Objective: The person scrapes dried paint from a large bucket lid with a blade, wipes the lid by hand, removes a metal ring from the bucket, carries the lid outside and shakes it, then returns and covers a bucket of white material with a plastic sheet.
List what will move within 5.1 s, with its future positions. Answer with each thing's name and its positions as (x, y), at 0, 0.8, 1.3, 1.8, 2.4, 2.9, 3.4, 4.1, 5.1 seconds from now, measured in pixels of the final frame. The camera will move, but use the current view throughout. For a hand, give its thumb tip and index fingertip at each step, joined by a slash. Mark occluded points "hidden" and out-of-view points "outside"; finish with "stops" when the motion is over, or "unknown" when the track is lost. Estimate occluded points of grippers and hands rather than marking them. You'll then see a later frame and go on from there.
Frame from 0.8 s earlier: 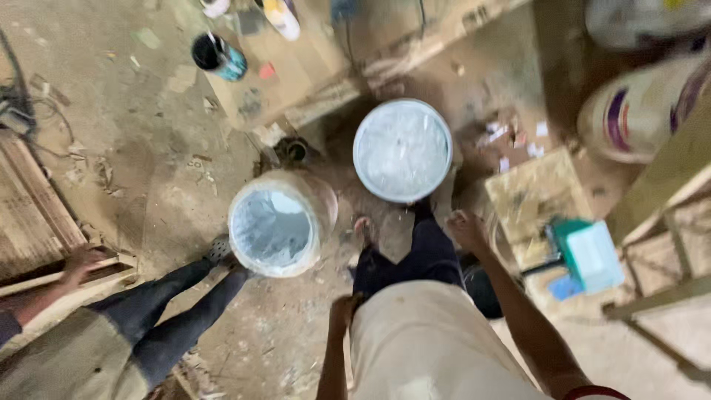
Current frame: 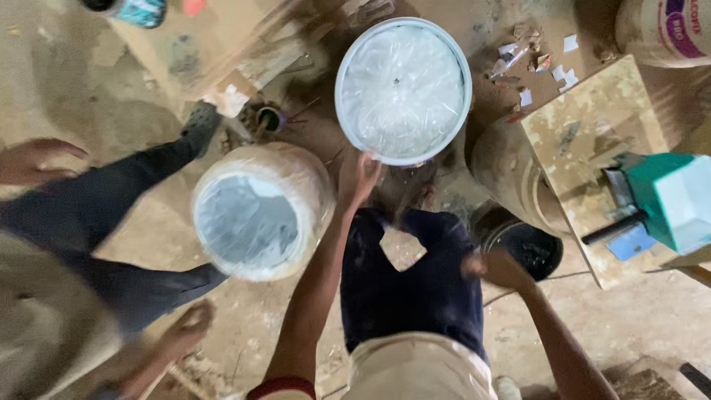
clear plastic bucket liner: (402, 91) (400, 97) (398, 107) (399, 94) (398, 101) (394, 99) (400, 80) (400, 88) (407, 108)
left hand: (383, 156)/(374, 148) (402, 100)/(392, 97) (404, 71)/(394, 61) (385, 79)/(394, 66) (391, 64)/(395, 40) (388, 69)/(387, 57) (390, 66)/(387, 40) (380, 64)/(392, 51) (400, 120)/(390, 98)
right hand: (465, 267)/(463, 267) (409, 97)/(416, 57) (388, 77)/(396, 62) (404, 70)/(400, 58) (399, 70)/(400, 60) (393, 85)/(396, 71) (379, 101)/(387, 94) (423, 71)/(422, 62) (427, 125)/(425, 108)

